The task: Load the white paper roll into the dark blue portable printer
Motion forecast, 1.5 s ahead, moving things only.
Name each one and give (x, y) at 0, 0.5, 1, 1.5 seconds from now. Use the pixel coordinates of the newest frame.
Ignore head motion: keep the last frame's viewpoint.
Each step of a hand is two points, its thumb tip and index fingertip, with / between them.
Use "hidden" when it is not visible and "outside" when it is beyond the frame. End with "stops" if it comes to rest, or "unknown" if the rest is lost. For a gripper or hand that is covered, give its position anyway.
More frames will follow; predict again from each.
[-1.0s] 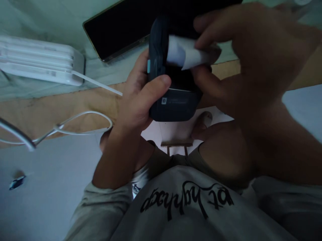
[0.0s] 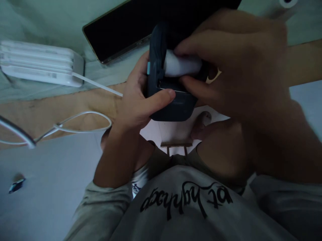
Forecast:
white paper roll: (182, 64) (183, 59) (176, 79) (181, 97)
left hand: (169, 100)/(167, 61) (170, 95)/(167, 62) (172, 101)/(168, 70) (171, 97)/(167, 69)
right hand: (185, 76)/(177, 53) (186, 71)/(182, 48) (187, 111)/(179, 89) (224, 47)/(212, 3)

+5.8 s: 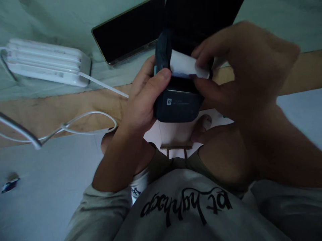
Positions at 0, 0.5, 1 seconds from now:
white paper roll: hidden (186, 84) (185, 103)
left hand: (161, 70)/(174, 61) (177, 108)/(164, 46) (175, 87)/(174, 55)

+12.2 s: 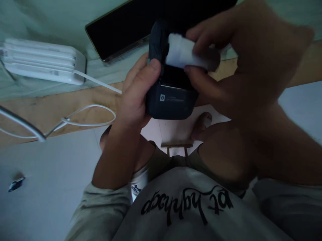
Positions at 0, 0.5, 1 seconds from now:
dark blue portable printer: (174, 75) (174, 72) (173, 66)
white paper roll: (191, 54) (175, 76) (178, 90)
left hand: (157, 55)/(171, 62) (168, 94)/(157, 29) (172, 95)/(156, 28)
right hand: (191, 64)/(187, 55) (189, 96)/(182, 81) (211, 77)/(212, 4)

